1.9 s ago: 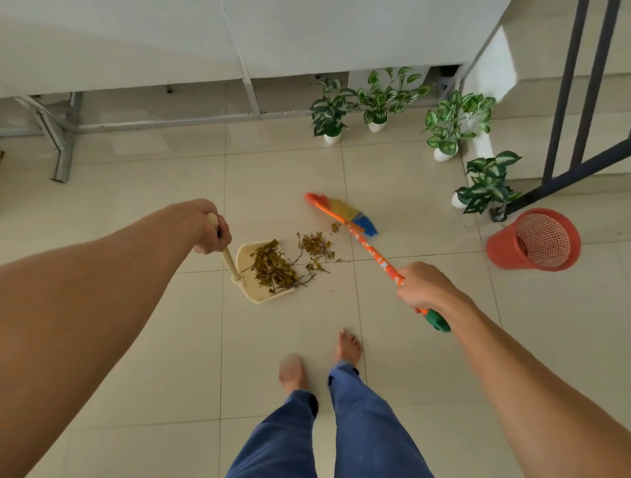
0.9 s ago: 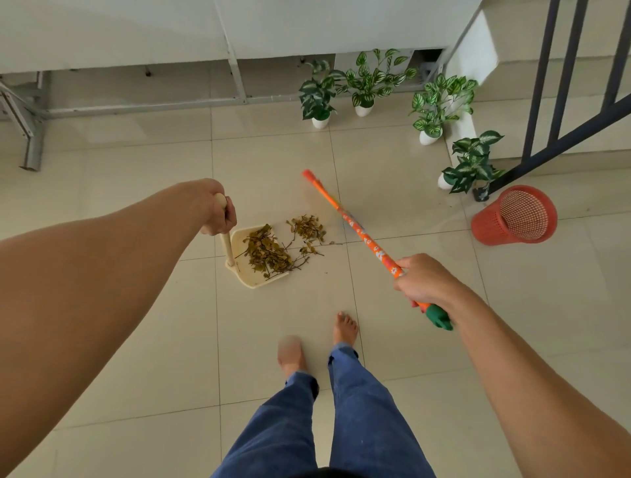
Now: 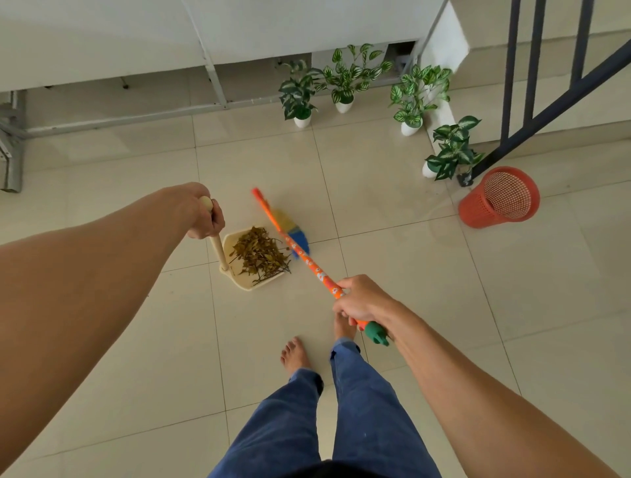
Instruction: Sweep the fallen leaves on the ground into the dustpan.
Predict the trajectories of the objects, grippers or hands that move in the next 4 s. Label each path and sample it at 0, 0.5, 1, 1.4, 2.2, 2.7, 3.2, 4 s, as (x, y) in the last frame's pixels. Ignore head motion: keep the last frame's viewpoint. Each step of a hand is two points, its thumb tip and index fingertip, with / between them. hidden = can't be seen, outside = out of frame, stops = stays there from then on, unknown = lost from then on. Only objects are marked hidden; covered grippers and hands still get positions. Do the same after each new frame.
orange-handled broom: (302, 255) (295, 253) (293, 260) (273, 267) (259, 237) (270, 223) (308, 220) (281, 265)
pile of dry leaves and twigs: (260, 253) (255, 256) (247, 259) (237, 263) hidden hidden hidden (229, 308)
right hand: (340, 310)/(332, 286) (340, 314)/(329, 299) (340, 313)/(331, 281) (326, 311)/(316, 283) (303, 246)/(304, 251) (313, 234)/(307, 237) (344, 224)/(343, 223) (336, 299)/(323, 294)

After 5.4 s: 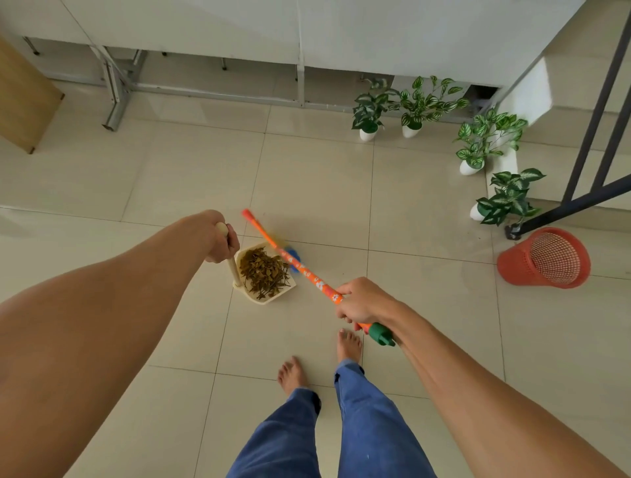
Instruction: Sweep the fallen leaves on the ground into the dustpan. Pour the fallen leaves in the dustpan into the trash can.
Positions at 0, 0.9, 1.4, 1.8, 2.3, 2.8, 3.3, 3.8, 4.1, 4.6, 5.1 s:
orange-handled broom: (306, 272) (299, 267) (286, 270) (296, 261) (289, 261) (337, 233) (422, 200) (483, 204) (481, 239) (557, 369) outside
cream long-handled dustpan: (260, 273) hidden hidden hidden (239, 283) (262, 248) (350, 186) (428, 170) (433, 190) (509, 289) outside
pile of dry leaves and twigs: (263, 272) (255, 275) (245, 278) (246, 278) (247, 278) (268, 244) (340, 187) (420, 173) (429, 190) (505, 284) outside
right hand: (343, 314)/(335, 306) (348, 312)/(334, 287) (344, 310)/(331, 290) (329, 305)/(327, 302) (331, 294)/(324, 287) (361, 273)/(358, 269) (443, 248)/(439, 247) (493, 256)/(485, 253) (477, 294)/(469, 296) (550, 433)/(543, 428) outside

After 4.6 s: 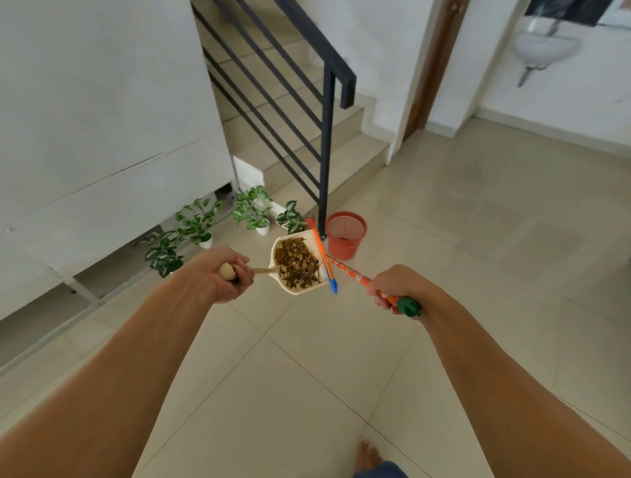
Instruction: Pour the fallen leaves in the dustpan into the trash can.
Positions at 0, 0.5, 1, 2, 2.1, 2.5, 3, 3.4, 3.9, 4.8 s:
orange-handled broom: (347, 270) (446, 257) (474, 218) (442, 162) (445, 163) (448, 159) (452, 157) (450, 160) stops
cream long-handled dustpan: (296, 263) (400, 244) (436, 200) (410, 159) (411, 160) (411, 161) (416, 159) (412, 162) (411, 167) (414, 161)
pile of dry leaves and twigs: (297, 263) (401, 244) (437, 200) (410, 159) (412, 159) (412, 164) (416, 163) (411, 165) (410, 170) (422, 179)
left hand: (252, 264)/(253, 267) (354, 236)/(355, 234) (397, 195)/(400, 200) (392, 182)/(396, 182) (396, 183)/(400, 183) (398, 183)/(403, 182) (402, 179)/(407, 178) (404, 183)/(404, 183) (408, 184)/(400, 189) (408, 188)/(414, 188)
right hand: (373, 294)/(370, 295) (472, 281)/(459, 280) (495, 238)/(488, 241) (461, 177)/(451, 179) (463, 176)/(453, 179) (465, 172)/(457, 171) (468, 169)/(460, 169) (467, 171)/(456, 174) (463, 172)/(452, 174) (462, 175)/(451, 176)

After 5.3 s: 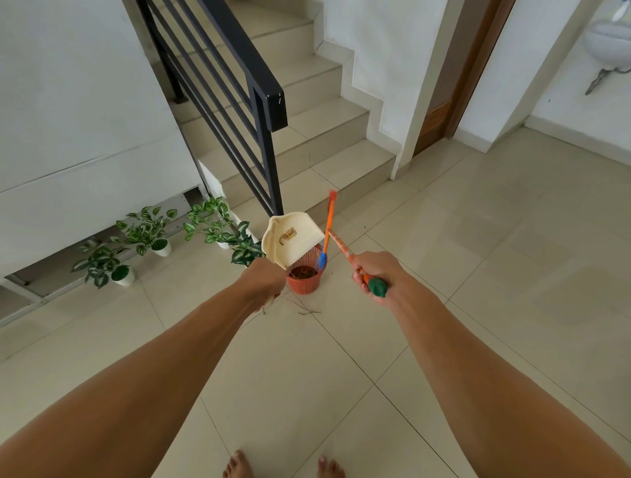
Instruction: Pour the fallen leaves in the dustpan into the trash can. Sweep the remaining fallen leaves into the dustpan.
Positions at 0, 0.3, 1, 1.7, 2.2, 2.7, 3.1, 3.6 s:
orange-handled broom: (341, 246) (344, 247) (328, 287) (210, 444) (203, 376) (250, 372) (276, 393) (193, 403)
cream long-handled dustpan: (290, 239) (291, 234) (246, 278) (124, 430) (115, 426) (164, 394) (176, 392) (114, 418)
left hand: (271, 280)/(278, 282) (275, 277)/(281, 280) (202, 305)/(204, 307) outside (66, 475)/(69, 474) (122, 415)/(125, 411) (140, 402)/(143, 397) (78, 425)/(85, 417)
right hand: (355, 272)/(348, 266) (357, 271)/(349, 266) (346, 322)/(337, 314) outside (231, 384)/(224, 383) (280, 383)/(275, 384) (300, 404)/(298, 402) (221, 432)/(218, 429)

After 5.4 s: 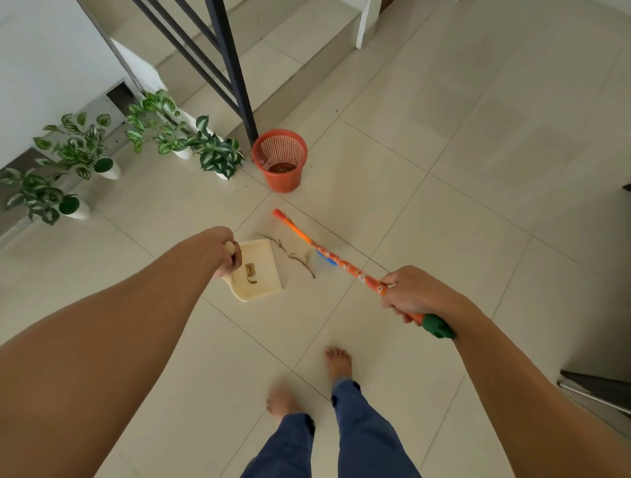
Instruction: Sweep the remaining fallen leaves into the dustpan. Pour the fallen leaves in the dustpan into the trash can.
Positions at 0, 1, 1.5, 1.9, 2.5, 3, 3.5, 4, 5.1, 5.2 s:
orange-handled broom: (343, 264) (284, 301) (296, 265) (284, 281) (328, 253) (308, 274) (280, 298) (269, 311) (405, 254) (434, 241)
cream long-handled dustpan: hidden hidden hidden hidden hidden hidden hidden hidden (300, 268) (324, 259)
right hand: (391, 302)/(379, 296) (330, 339)/(325, 336) (327, 289)/(325, 295) (339, 298)/(331, 295) (354, 272)/(359, 283) (344, 302)/(346, 308) (328, 323)/(322, 322) (316, 332)/(308, 328) (467, 285)/(467, 288) (483, 276)/(486, 278)

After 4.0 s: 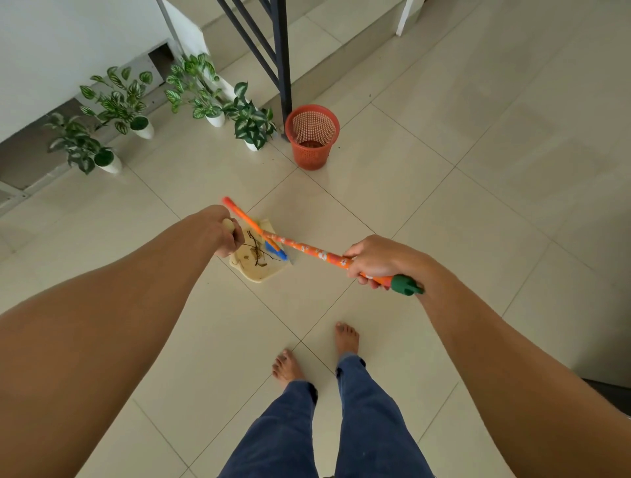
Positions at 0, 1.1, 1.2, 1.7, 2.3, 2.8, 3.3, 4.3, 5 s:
orange-handled broom: (311, 251) (467, 186) (498, 174) (534, 76) (454, 49) (445, 57) (453, 56) (409, 172) (375, 200)
cream long-handled dustpan: hidden (354, 202) (383, 190) (438, 47) (369, 16) (375, 20) (370, 12) (286, 183) hidden
right hand: (354, 274)/(345, 272) (525, 218)/(522, 222) (542, 211)/(544, 213) (550, 124)/(553, 120) (475, 79)/(456, 79) (463, 87)/(446, 89) (475, 91)/(463, 91) (430, 192)/(425, 195) (425, 208)/(417, 211)

